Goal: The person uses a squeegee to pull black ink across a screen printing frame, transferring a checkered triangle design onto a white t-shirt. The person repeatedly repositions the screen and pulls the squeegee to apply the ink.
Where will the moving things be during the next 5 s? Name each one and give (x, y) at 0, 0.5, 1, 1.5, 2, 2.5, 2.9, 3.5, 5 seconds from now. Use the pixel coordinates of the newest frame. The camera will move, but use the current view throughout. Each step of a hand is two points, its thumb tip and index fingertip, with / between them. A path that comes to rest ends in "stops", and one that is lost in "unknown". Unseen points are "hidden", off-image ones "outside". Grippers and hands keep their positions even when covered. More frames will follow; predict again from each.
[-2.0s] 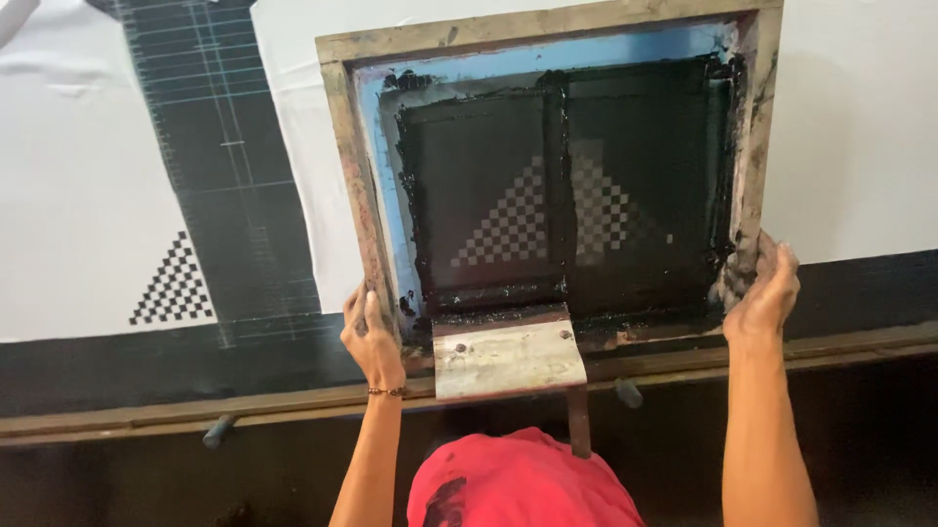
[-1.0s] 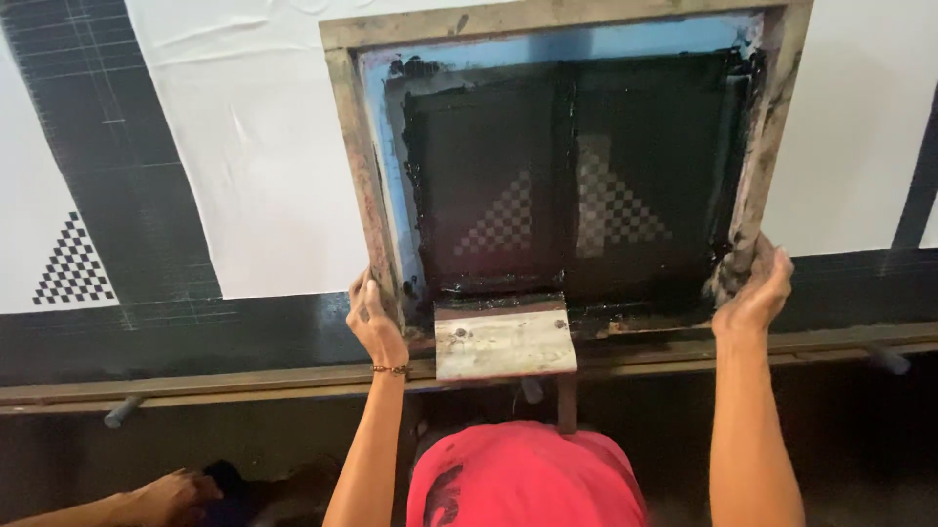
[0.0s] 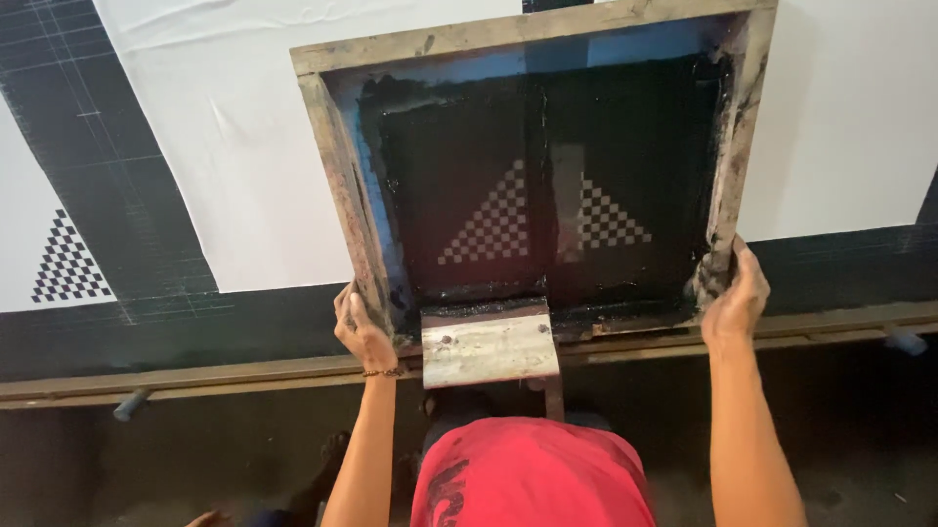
metal-handled squeegee: (488, 347) (488, 347) (490, 346) (491, 342) (490, 345) (489, 348) (476, 297) (501, 293) (464, 186)
left hand: (351, 296)/(356, 279) (345, 285)/(354, 267) (348, 281)/(351, 265) (350, 281)/(352, 265) (349, 281)/(353, 263) (468, 401)/(453, 356) (430, 322)/(420, 301) (456, 317)/(450, 297) (387, 213)/(400, 200)
right hand: (745, 250)/(732, 234) (749, 227)/(735, 210) (742, 229)/(730, 226) (745, 223)/(733, 207) (744, 224)/(731, 216) (543, 379)/(535, 348) (512, 302)/(534, 291) (543, 292)/(566, 286) (524, 173)/(532, 178)

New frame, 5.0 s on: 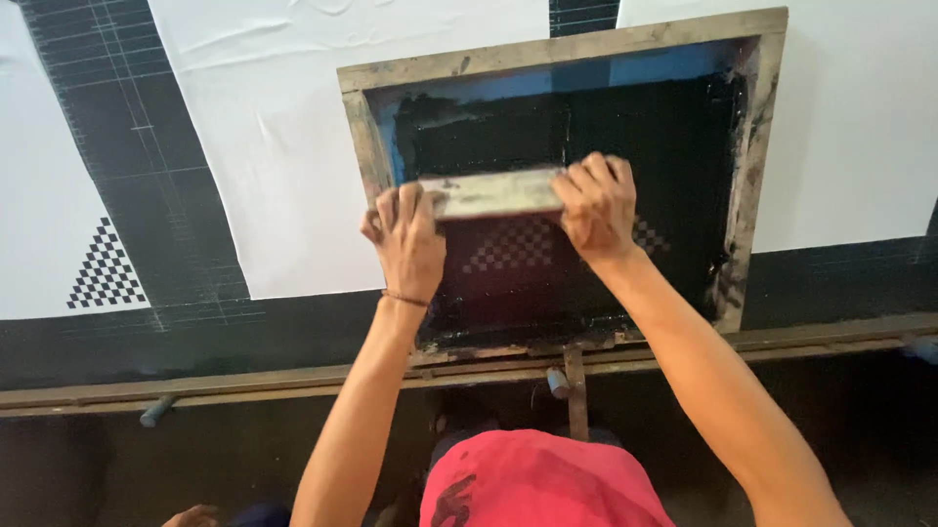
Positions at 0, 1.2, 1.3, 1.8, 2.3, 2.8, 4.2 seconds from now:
metal-handled squeegee: (495, 195) (495, 209) (498, 241) (503, 291) (494, 210) (505, 317) (509, 315)
left hand: (421, 220)/(435, 207) (420, 237)/(433, 229) (425, 264)/(441, 257) (434, 307)/(451, 297) (425, 240)/(432, 227) (446, 351)/(451, 332) (438, 332)/(453, 325)
right hand: (553, 183)/(560, 188) (560, 202)/(562, 206) (568, 246)/(564, 237) (568, 287)/(572, 287) (564, 204)/(560, 204) (565, 312)/(567, 315) (574, 312)/(571, 306)

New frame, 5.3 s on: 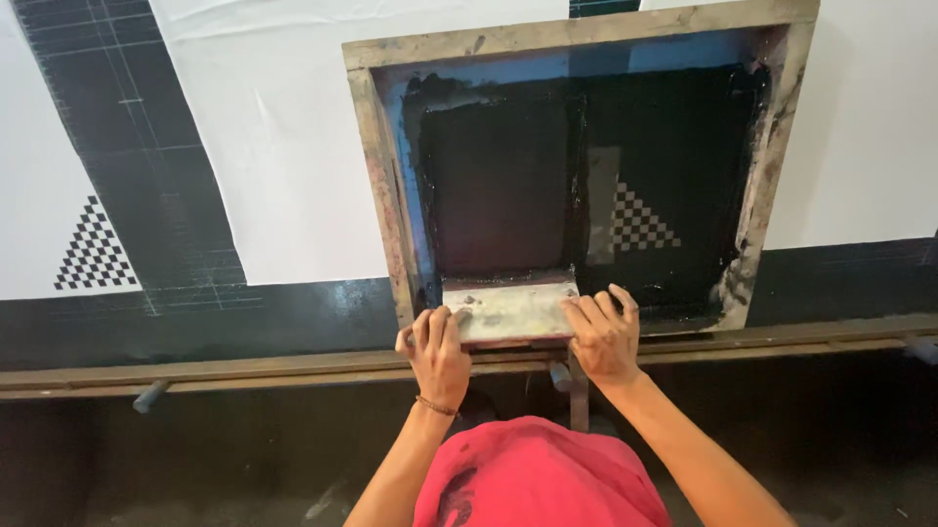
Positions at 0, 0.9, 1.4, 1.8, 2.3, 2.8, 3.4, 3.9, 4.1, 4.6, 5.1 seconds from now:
metal-handled squeegee: (511, 312) (517, 340) (520, 342) (519, 340) (521, 341) (531, 345) (523, 343) stops
left hand: (441, 329)/(458, 321) (485, 369)/(465, 343) (437, 322)/(412, 296) (398, 292)/(378, 278) (395, 286)/(383, 276) (400, 294)/(388, 284) (397, 288)/(387, 278) stops
right hand: (578, 321)/(566, 309) (552, 374)/(562, 348) (620, 312)/(628, 300) (740, 266)/(748, 253) (789, 271)/(759, 251) (804, 263)/(764, 246) (801, 273)/(753, 256) stops

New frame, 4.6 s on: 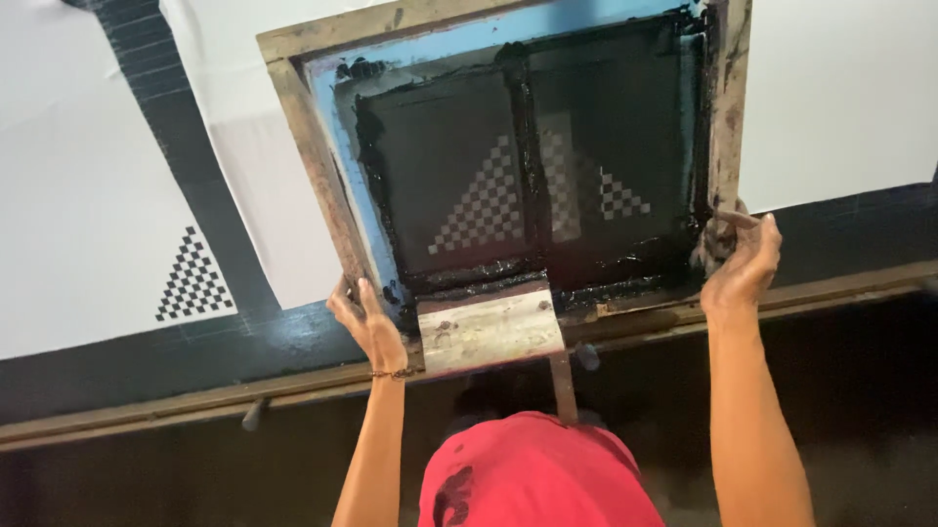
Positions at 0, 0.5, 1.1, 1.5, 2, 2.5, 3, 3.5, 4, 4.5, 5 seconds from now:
left hand: (360, 284)/(346, 275) (364, 285)/(351, 275) (361, 281)/(355, 274) (365, 283)/(355, 275) (359, 284)/(352, 275) (346, 281)/(345, 268) (340, 264)/(340, 253) (340, 262)/(340, 246) (380, 280)/(355, 266) (455, 367)/(445, 349) (446, 359)/(442, 338)
right hand: (772, 221)/(730, 215) (777, 224)/(732, 214) (788, 217)/(736, 218) (790, 209)/(733, 214) (778, 211)/(723, 219) (763, 196)/(733, 201) (781, 175)/(731, 185) (771, 175)/(731, 184) (646, 237)/(658, 218) (534, 358)/(527, 321) (534, 351)/(525, 316)

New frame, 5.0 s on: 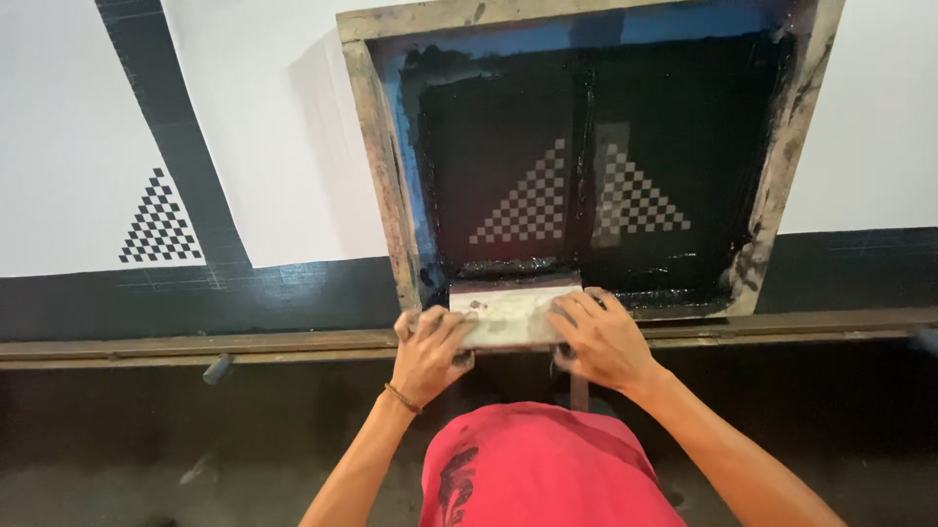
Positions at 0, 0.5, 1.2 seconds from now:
metal-handled squeegee: (514, 315) (496, 270) (511, 282)
left hand: (472, 348)/(471, 329) (445, 292)/(436, 277) (459, 297)/(453, 285)
right hand: (555, 351)/(551, 318) (541, 265)/(561, 256) (586, 270)/(577, 277)

